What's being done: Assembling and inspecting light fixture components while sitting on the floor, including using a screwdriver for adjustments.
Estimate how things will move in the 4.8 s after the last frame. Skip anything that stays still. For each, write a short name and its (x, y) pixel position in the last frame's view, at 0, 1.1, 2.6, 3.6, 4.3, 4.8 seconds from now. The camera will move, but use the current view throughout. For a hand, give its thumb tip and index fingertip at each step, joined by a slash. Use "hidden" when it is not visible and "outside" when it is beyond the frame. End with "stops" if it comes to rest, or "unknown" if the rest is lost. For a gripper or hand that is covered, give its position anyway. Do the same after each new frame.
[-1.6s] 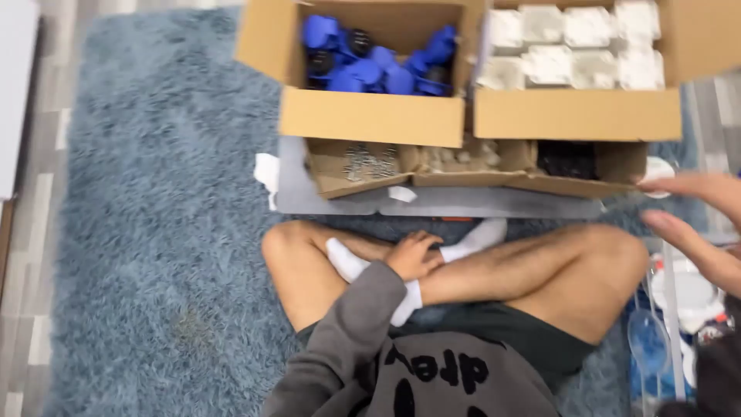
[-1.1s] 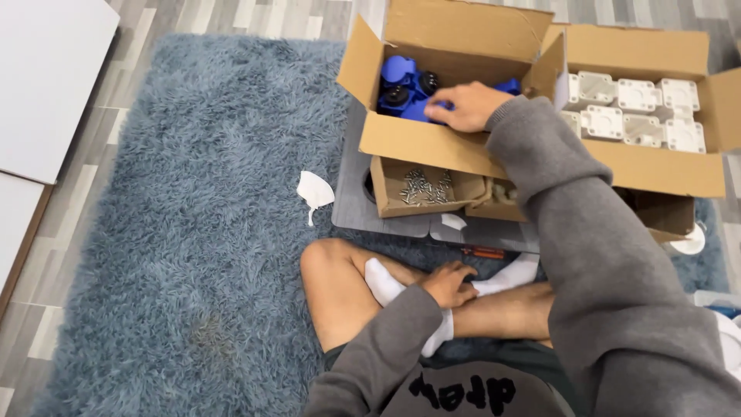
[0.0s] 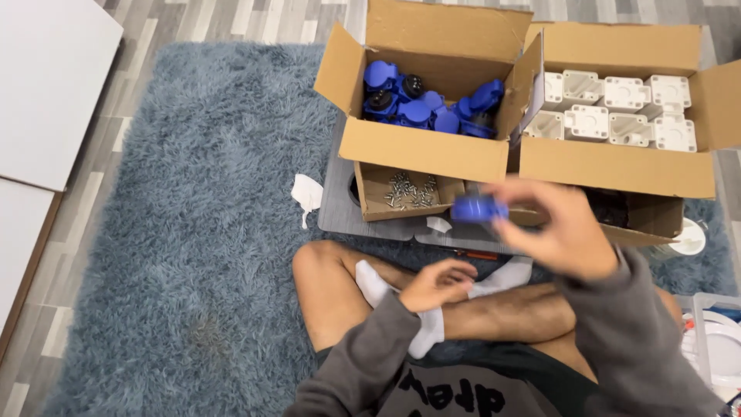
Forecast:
blue socket with flip lid: (478, 208) (477, 254) (477, 250) (495, 233) stops
black rubber gasket: hidden hidden (597, 218) (499, 275) (499, 264) (495, 253)
left hand: (466, 289)/(472, 270) (484, 277)/(477, 251) (486, 271)/(476, 244) (488, 274)/(494, 275) (485, 265)/(491, 266) (480, 257)/(485, 256)
right hand: (500, 233)/(494, 198) (601, 233)/(587, 222) (624, 225)/(612, 216) (507, 284)/(507, 278) (508, 273)/(509, 269) (507, 260)/(507, 258)

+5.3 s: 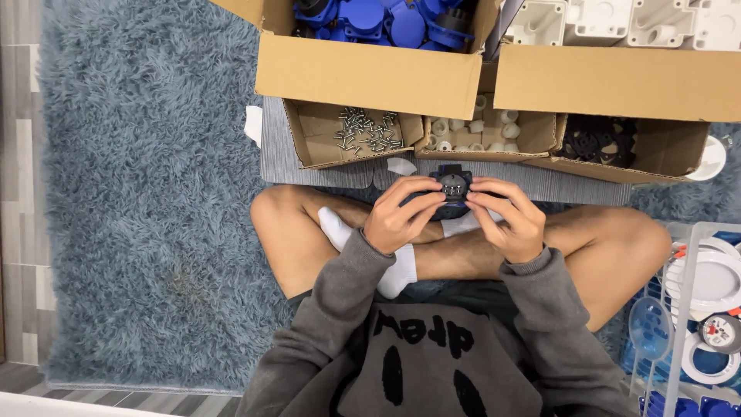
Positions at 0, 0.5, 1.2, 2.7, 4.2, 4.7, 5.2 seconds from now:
blue socket with flip lid: (453, 192) (450, 193) (449, 200) (446, 210) (431, 229) (416, 230) (405, 228)
black rubber gasket: (454, 190) (451, 187) (451, 188) (449, 195) (432, 222) (419, 217) (413, 217)
white plastic housing box: (535, 23) (535, 23) (535, 23) (535, 23) (535, 23) (539, 8) outside
left hand: (438, 197)/(443, 195) (437, 197)/(441, 194) (436, 205)/(441, 205) (445, 214)/(431, 195) (417, 213)/(415, 215) (399, 205)/(404, 209) (401, 200)/(417, 196)
right hand: (469, 194)/(467, 193) (465, 193)/(463, 191) (466, 201)/(461, 203) (472, 204)/(468, 197) (561, 139)/(562, 136) (555, 4)/outside outside

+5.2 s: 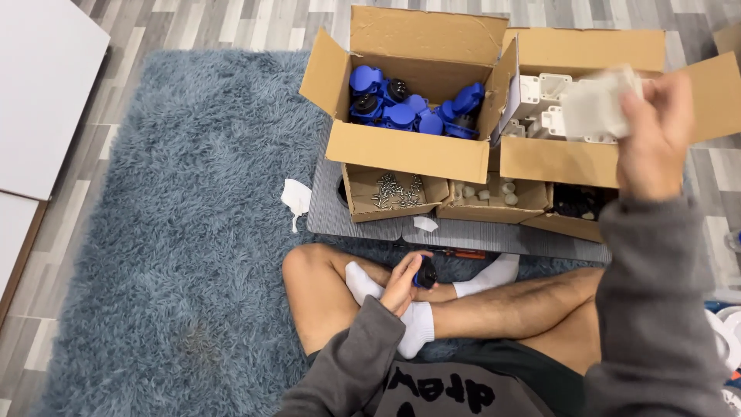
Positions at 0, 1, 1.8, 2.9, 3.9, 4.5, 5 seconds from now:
blue socket with flip lid: (425, 273) (452, 289) (465, 299) (432, 300) (428, 288) stops
white plastic housing box: (599, 107) (474, 290) (477, 300) (439, 286) (429, 278) (428, 276) (430, 271)
small white threaded plug: hidden hidden hidden hidden hidden (479, 193) (488, 253)
left hand: (418, 257)/(431, 255) (460, 318)/(458, 264) (470, 326)/(474, 277) (439, 315)/(441, 278) (440, 298)/(432, 274) (438, 297)/(432, 271) (440, 294)/(430, 251)
right hand: (632, 101)/(641, 99) (463, 318)/(471, 263) (460, 324)/(470, 271) (451, 342)/(457, 277) (456, 181)/(479, 211) (490, 206)/(484, 193) (482, 263)/(488, 255)

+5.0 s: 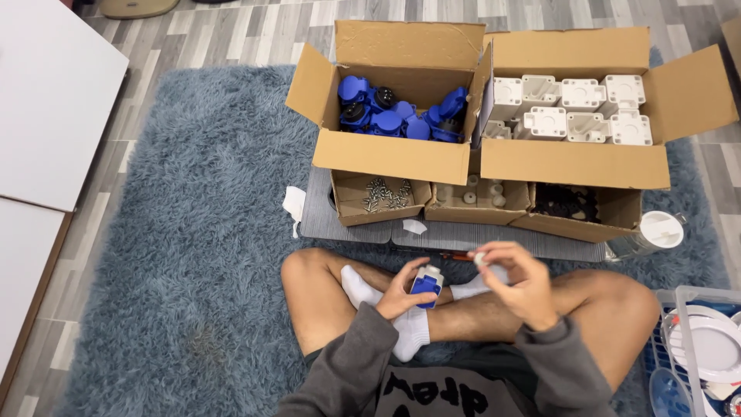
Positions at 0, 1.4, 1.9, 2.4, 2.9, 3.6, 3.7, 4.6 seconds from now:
blue socket with flip lid: (425, 290) (432, 288) (451, 295) (449, 289) (463, 239) (463, 227) stops
white plastic housing box: (428, 278) (437, 275) (451, 282) (450, 277) (460, 241) (461, 231) stops
small white threaded plug: (479, 258) (462, 274) (471, 285) hidden hidden hidden hidden hidden
orange-handled screwdriver: (453, 256) (453, 256) (453, 256) (453, 256) hidden hidden hidden (515, 246)
left hand: (438, 301)/(429, 258) (446, 291)/(447, 256) (471, 308)/(459, 262) (468, 297)/(454, 262) (473, 255)/(458, 216) (473, 245)/(449, 205) (471, 242)/(448, 202) (410, 260)/(405, 258)
right hand: (474, 269)/(480, 261) (463, 281)/(462, 274) (471, 286)/(467, 287) (473, 275)/(457, 276) (444, 253)/(437, 243) (459, 260)/(460, 244) (463, 263)/(465, 244) (555, 251)/(587, 233)

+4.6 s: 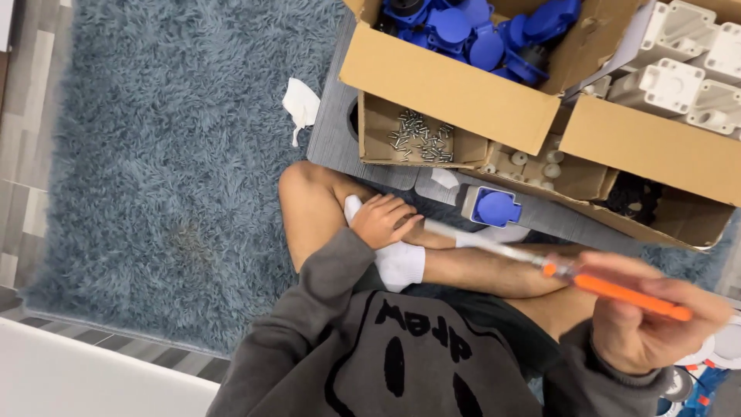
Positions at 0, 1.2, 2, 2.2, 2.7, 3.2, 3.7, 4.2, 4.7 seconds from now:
white plastic housing box: (484, 205) (484, 205) (484, 205) (484, 205) (484, 205) (484, 205) (484, 205) (484, 205) (500, 200)
orange-handled screwdriver: (562, 270) (580, 213) (582, 240) (585, 240) (588, 242) (587, 248) (597, 254) (678, 244) outside
small metal screw: hidden (442, 132) (431, 186) (431, 190) (426, 191) (424, 194) (439, 202) (491, 239) (593, 204)
left hand: (417, 216)/(410, 212) (403, 212)/(403, 200) (435, 195)/(434, 178) (426, 194)/(432, 182) (420, 197)/(420, 184) (412, 196)/(413, 186) (425, 203)/(428, 193) (492, 251)/(492, 228) (522, 225)/(519, 187)
right hand: (616, 306)/(667, 294) (614, 243)/(660, 243) (635, 264)/(659, 251) (641, 266)/(663, 250) (643, 263)/(665, 250) (636, 270)/(663, 257) (620, 268)/(684, 254) (718, 232)/outside (697, 172)/outside

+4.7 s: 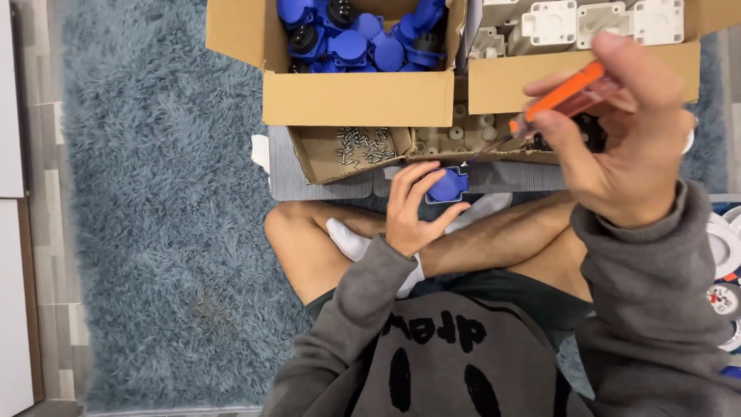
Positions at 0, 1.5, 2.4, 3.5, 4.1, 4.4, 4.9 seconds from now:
orange-handled screwdriver: (523, 120) (480, 150) (480, 160) (475, 156) (475, 168) (472, 159) (475, 161)
right hand: (537, 112)/(603, 45) (503, 162)/(470, 101) (515, 172)/(470, 112) (484, 169)/(471, 94) (522, 179)/(464, 111) (470, 172)/(469, 119) (470, 168)/(459, 124)

